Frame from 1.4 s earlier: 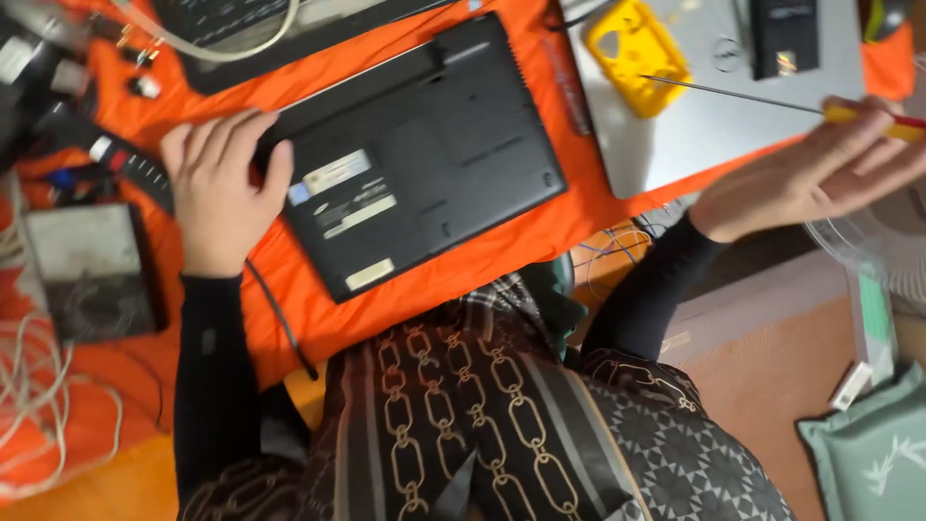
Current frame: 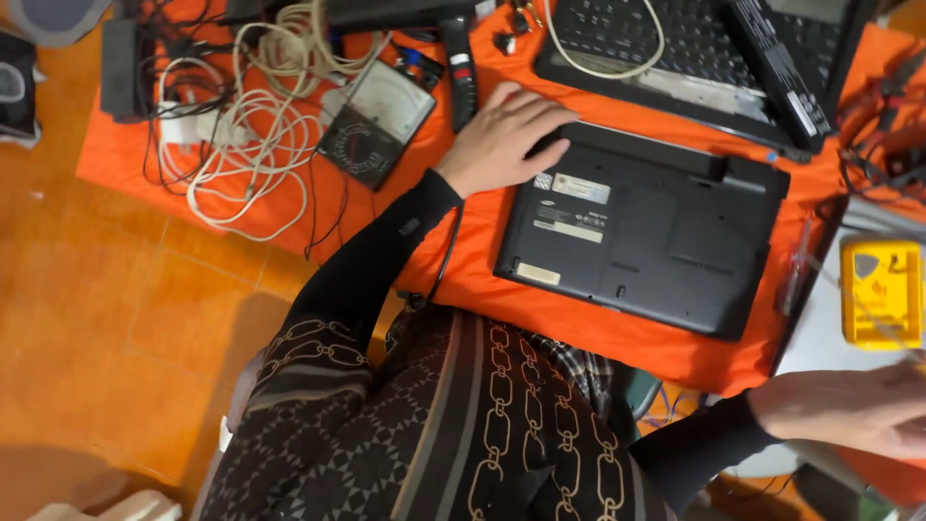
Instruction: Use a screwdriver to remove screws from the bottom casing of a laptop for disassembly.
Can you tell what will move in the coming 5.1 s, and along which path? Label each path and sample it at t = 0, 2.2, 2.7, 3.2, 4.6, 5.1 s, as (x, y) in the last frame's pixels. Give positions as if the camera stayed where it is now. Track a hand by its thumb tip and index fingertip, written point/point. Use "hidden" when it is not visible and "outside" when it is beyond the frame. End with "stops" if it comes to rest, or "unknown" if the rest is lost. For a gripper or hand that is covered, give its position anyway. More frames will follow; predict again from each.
yellow and red screwdriver: hidden (756, 338) (712, 338) (637, 324) (680, 309) (675, 303)

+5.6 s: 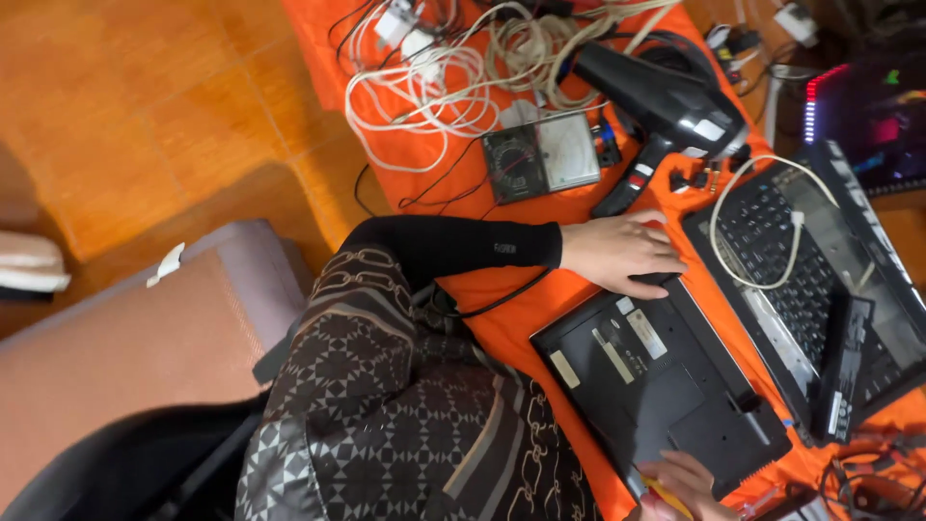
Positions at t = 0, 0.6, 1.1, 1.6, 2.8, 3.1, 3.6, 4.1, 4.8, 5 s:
yellow and red screwdriver: (658, 489) (705, 471) (705, 471) (705, 467) (690, 481) (693, 486) (703, 482) (706, 476) (708, 474) (713, 493)
left hand: (660, 297)/(682, 268) (700, 287)/(721, 260) (696, 286)/(718, 261) (698, 281)/(722, 255) (694, 284)/(712, 256) (690, 286)/(710, 256) (692, 283)/(709, 257) (693, 283)/(712, 255) (698, 282)/(718, 255) (702, 279)/(721, 251)
right hand: (640, 486)/(650, 481) (692, 471)/(703, 477) (704, 481)/(709, 467) (689, 463)/(705, 462) (675, 481)/(710, 493) (696, 499)/(733, 505) (697, 496)/(740, 504) (699, 490)/(744, 499) (689, 482)/(731, 495) (707, 505)/(751, 519)

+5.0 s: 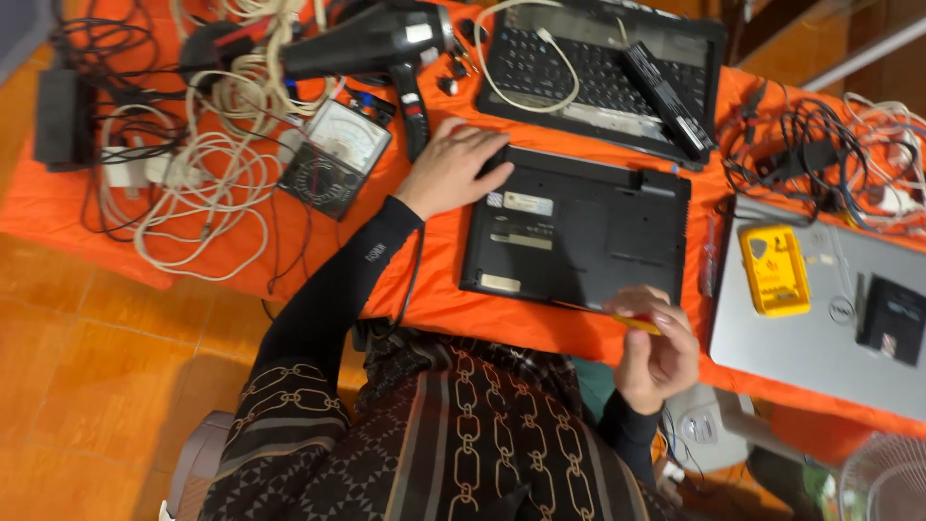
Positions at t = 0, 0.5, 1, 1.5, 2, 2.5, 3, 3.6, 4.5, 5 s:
yellow and red screwdriver: (625, 320) (619, 323) (614, 323) (612, 320) (609, 319) (608, 319) (609, 319) (603, 321) (604, 320) (610, 314)
right hand: (630, 331)/(658, 314) (630, 339)/(655, 318) (622, 339)/(646, 321) (611, 333)/(639, 318) (616, 334)/(650, 313) (616, 334)/(650, 315) (614, 333)/(649, 312) (613, 335)/(636, 315) (596, 332)/(619, 321) (607, 330)/(628, 313)

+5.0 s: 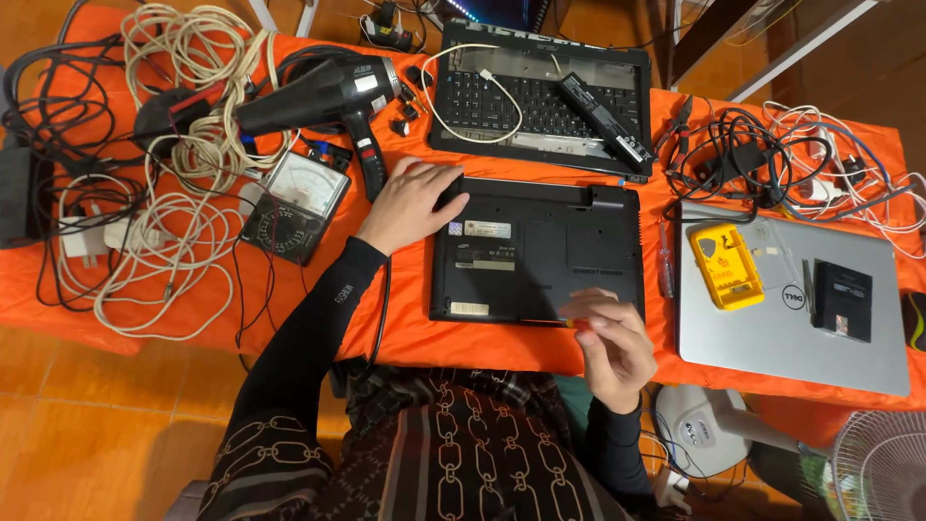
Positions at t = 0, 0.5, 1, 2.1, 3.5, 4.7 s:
yellow and red screwdriver: (574, 323) (558, 336) (551, 324) (552, 330) (567, 321) (570, 323)
right hand: (574, 338)/(590, 319) (554, 345)/(576, 323) (541, 335)/(564, 310) (561, 342)/(580, 319) (568, 333)/(586, 311) (565, 336)/(583, 312)

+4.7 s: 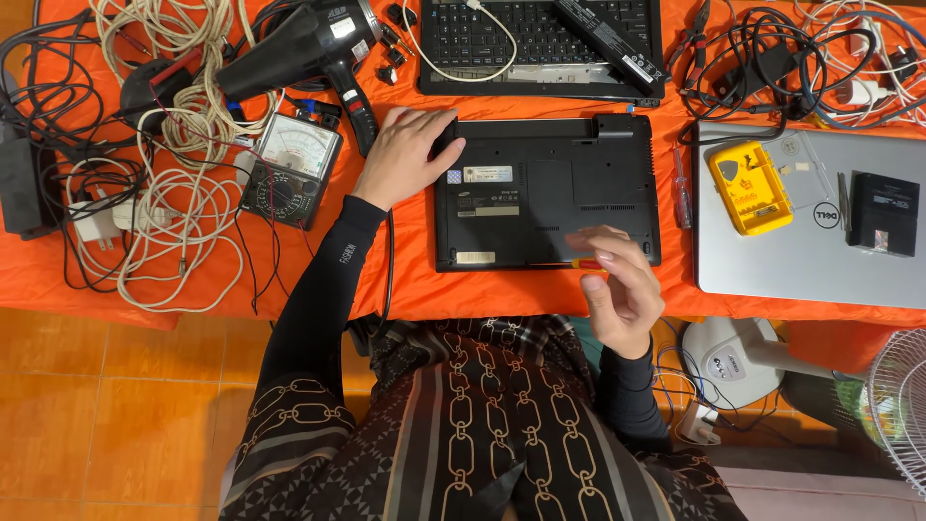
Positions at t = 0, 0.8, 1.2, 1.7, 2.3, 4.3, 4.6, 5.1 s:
yellow and red screwdriver: (583, 263) (576, 262) (582, 249) (587, 256) (635, 251) hidden (711, 233) (673, 234)
left hand: (462, 144)/(452, 110) (459, 145)/(450, 109) (456, 150)/(448, 119) (447, 155)/(443, 132) (450, 154)/(447, 126) stops
right hand: (580, 278)/(596, 251) (574, 273)/(594, 248) (579, 257)/(599, 235) (588, 266)/(615, 228) (649, 264)/(687, 238) (820, 267)/(825, 260) (751, 233)/(759, 230) (703, 232)/(713, 231)

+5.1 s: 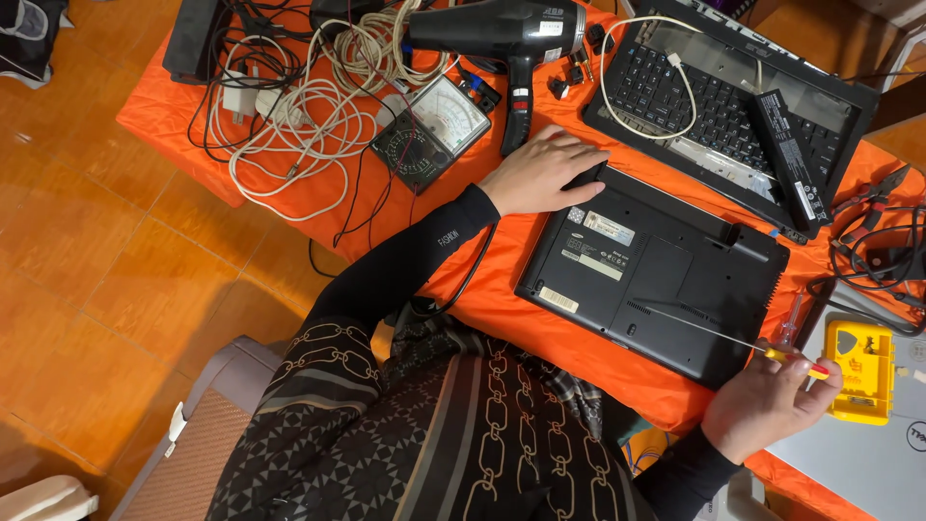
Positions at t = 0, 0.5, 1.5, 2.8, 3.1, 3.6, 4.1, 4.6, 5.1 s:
yellow and red screwdriver: (768, 353) (758, 360) (763, 365) (903, 339) (896, 323) (876, 322) (889, 315) (849, 330) (854, 342)
left hand: (599, 189)/(603, 150) (601, 184)/(600, 150) (596, 182)/(595, 157) (573, 166)/(591, 155) (572, 167)/(590, 155) (578, 164)/(589, 155) (587, 164)/(604, 152) (580, 172)/(597, 156) (571, 178)/(589, 160)
right hand: (803, 366)/(814, 370) (798, 369)/(801, 369) (801, 366)/(829, 355) outside (923, 326)/outside (911, 340)/outside (919, 337)/(922, 331) (870, 329)/(863, 331) (876, 342)/(889, 338)

